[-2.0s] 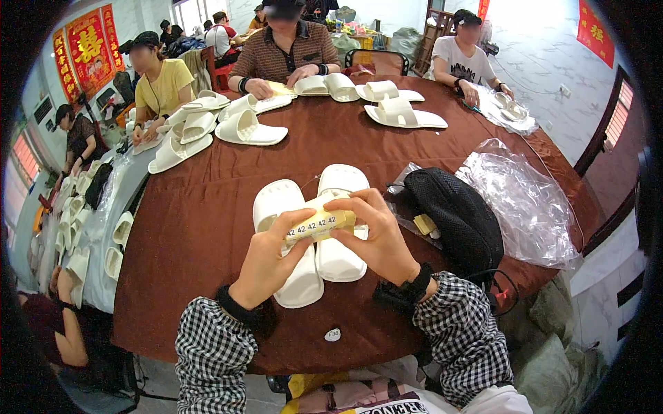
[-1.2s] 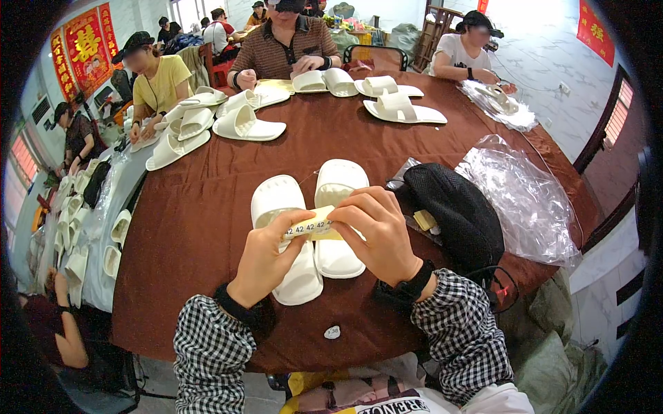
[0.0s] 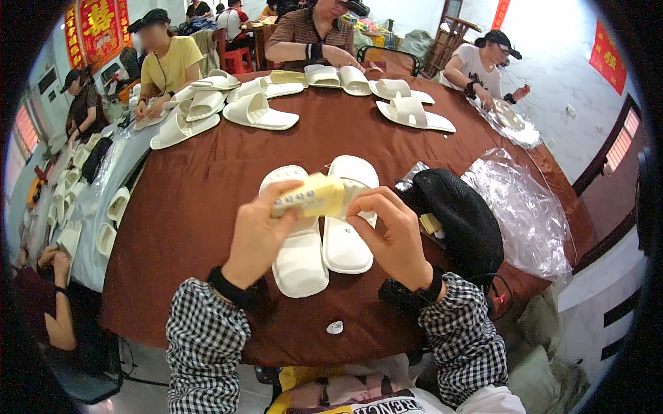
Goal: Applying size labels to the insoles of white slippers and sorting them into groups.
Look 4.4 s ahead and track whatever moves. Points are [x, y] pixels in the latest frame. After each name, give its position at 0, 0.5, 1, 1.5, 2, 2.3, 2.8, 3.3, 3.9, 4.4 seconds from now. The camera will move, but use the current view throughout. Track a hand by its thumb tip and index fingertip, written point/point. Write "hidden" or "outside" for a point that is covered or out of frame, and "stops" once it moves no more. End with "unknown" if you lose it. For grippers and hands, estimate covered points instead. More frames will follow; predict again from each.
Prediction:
yellow size label sheets: [311, 198] [250, 165] [253, 165] [256, 168] [256, 170] [255, 171] [252, 171] [245, 172] [238, 174] [240, 174]
size 42 sticker: [346, 217] hidden hidden hidden [294, 243] [295, 243] [296, 243] hidden hidden [296, 241]
size 42 sticker: [311, 194] [242, 156] [246, 155] [248, 156] [249, 159] [247, 161] hidden hidden hidden hidden
left hand: [296, 211]/[301, 186] [244, 172]/[239, 155] [249, 173]/[244, 154] [251, 175]/[247, 156] [252, 178]/[248, 159] [250, 178]/[247, 160] [245, 178]/[242, 160] [233, 178]/[231, 159] [227, 178]/[220, 153] [228, 179]/[235, 164]
right hand: [351, 220]/[355, 213] [308, 236]/[308, 233] [305, 236]/[307, 231] [306, 238]/[305, 233] [332, 256]/[304, 243] [329, 255]/[303, 242] [332, 256]/[302, 239] [324, 266]/[303, 243] [314, 264]/[303, 240] [341, 263]/[321, 240]

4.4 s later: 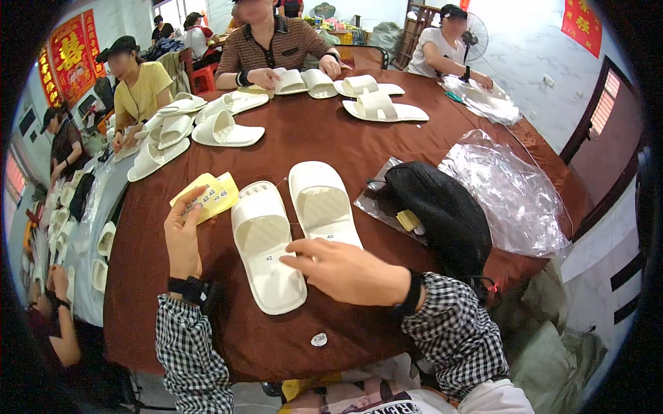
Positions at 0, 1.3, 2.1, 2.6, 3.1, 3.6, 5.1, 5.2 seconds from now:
yellow size label sheets: [207, 198] [212, 195] [223, 196] [221, 196] [220, 195] hidden [251, 201] [255, 204]
size 40 sticker: [330, 237] hidden hidden [336, 241] [322, 335] [317, 338] stops
left hand: [196, 204]/[201, 188] [205, 204]/[213, 188] [218, 209]/[229, 192] stops
right hand: [315, 274]/[291, 254] [332, 230]/[337, 226] [339, 231]/[342, 228] [343, 232]/[348, 228] [328, 336]/[325, 326] [325, 336]/[323, 326] [318, 333]/[315, 325] [314, 314]/[310, 307]

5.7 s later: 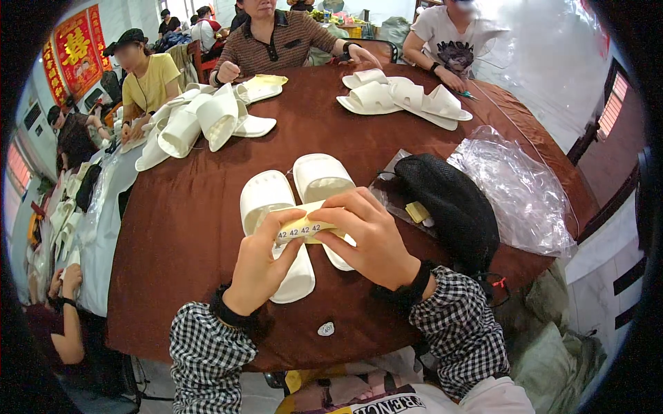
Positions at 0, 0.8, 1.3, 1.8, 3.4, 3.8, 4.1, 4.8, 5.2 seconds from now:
yellow size label sheets: [304, 228] [296, 223] [302, 222] [297, 225] [293, 224] [294, 225] [295, 226] [296, 228] [370, 249]
size 42 sticker: [317, 228] [298, 223] [298, 222] [292, 226] hidden hidden hidden hidden hidden
stack of clear plastic bags: [511, 190] [511, 190] [511, 190] [511, 190] [511, 190] [512, 190] [512, 185] [519, 149] [448, 98]
left hand: [301, 238]/[299, 211] [282, 235]/[283, 213] [282, 236]/[286, 211] [277, 238]/[282, 215] [274, 233]/[273, 209] [270, 236]/[276, 208] [271, 235]/[275, 210] [274, 238]/[278, 217] [350, 254]/[362, 232]
right hand: [322, 238]/[320, 219] [342, 221]/[345, 195] [525, 267]/[533, 204] [522, 218]/[516, 185] [530, 245]/[524, 207] [515, 262]/[505, 218] [511, 245]/[503, 207] [533, 187]/[532, 191] [491, 169]/[486, 166]

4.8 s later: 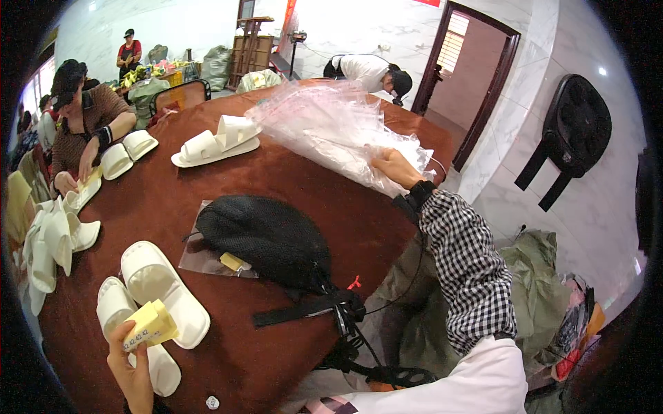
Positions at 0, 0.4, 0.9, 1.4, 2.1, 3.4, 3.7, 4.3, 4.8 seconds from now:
yellow size label sheets: [149, 326] [210, 319] hidden hidden hidden [65, 361] [69, 354] [79, 342] [84, 342]
stack of clear plastic bags: [337, 135] [213, 135] [81, 354] hidden hidden hidden hidden hidden hidden
left hand: [138, 343]/[130, 324] [198, 331]/[195, 308] [123, 323]/[117, 309] unknown
right hand: [370, 161]/[371, 165] [284, 184]/[280, 182] [149, 390]/[119, 387] unknown

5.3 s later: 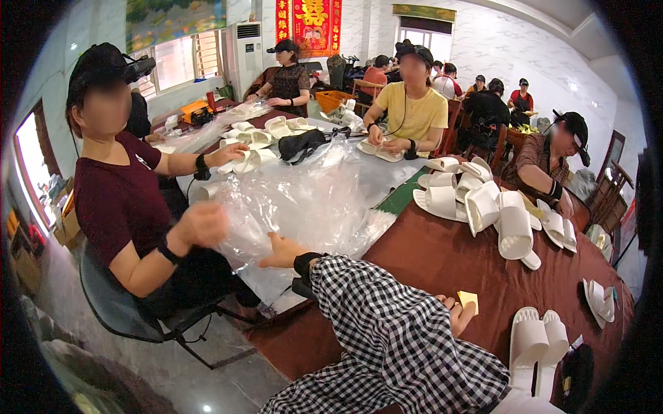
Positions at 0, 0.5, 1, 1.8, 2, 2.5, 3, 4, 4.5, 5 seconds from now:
yellow size label sheets: [468, 302] [465, 304] [483, 301] [518, 293] [545, 322] [563, 344] [558, 341] [554, 351] stops
stack of clear plastic bags: [295, 207] [295, 204] [581, 344] stops
left hand: [461, 318]/[466, 304] [455, 326]/[464, 306] [401, 330]/[408, 311] [513, 303]/[515, 277] [545, 326]/[544, 306] [561, 352]/[560, 336] [546, 346]/[556, 322] [549, 355]/[556, 340] stops
right hand: [256, 266]/[273, 236] [267, 250]/[269, 243] [274, 208]/[268, 209] unknown

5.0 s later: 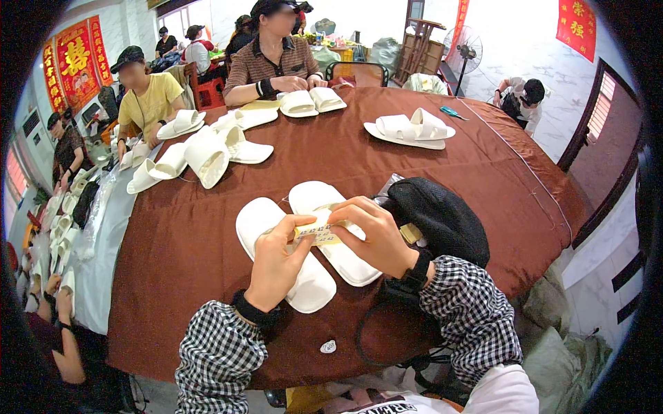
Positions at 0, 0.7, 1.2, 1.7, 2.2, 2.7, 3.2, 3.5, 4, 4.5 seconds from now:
yellow size label sheets: [316, 231] [292, 216] [292, 216] [292, 216] [292, 215] [292, 216] [285, 211] [264, 201] [265, 201] [277, 204]
size 42 sticker: [327, 227] [354, 237] [346, 240] [345, 240] [344, 239] [345, 241] hidden hidden hidden hidden
left hand: [312, 236]/[312, 220] [283, 218]/[282, 204] [284, 218]/[282, 203] [285, 218]/[284, 204] [284, 217]/[282, 202] [284, 217]/[282, 202] [277, 214]/[275, 198] [254, 205]/[252, 189] [260, 212]/[252, 188] [271, 216]/[260, 185]
right hand: [335, 230]/[338, 221] [356, 236]/[356, 232] [348, 236]/[348, 233] [349, 236]/[349, 233] [348, 237]/[347, 231] [349, 238]/[349, 237] [373, 251]/[350, 243] stops

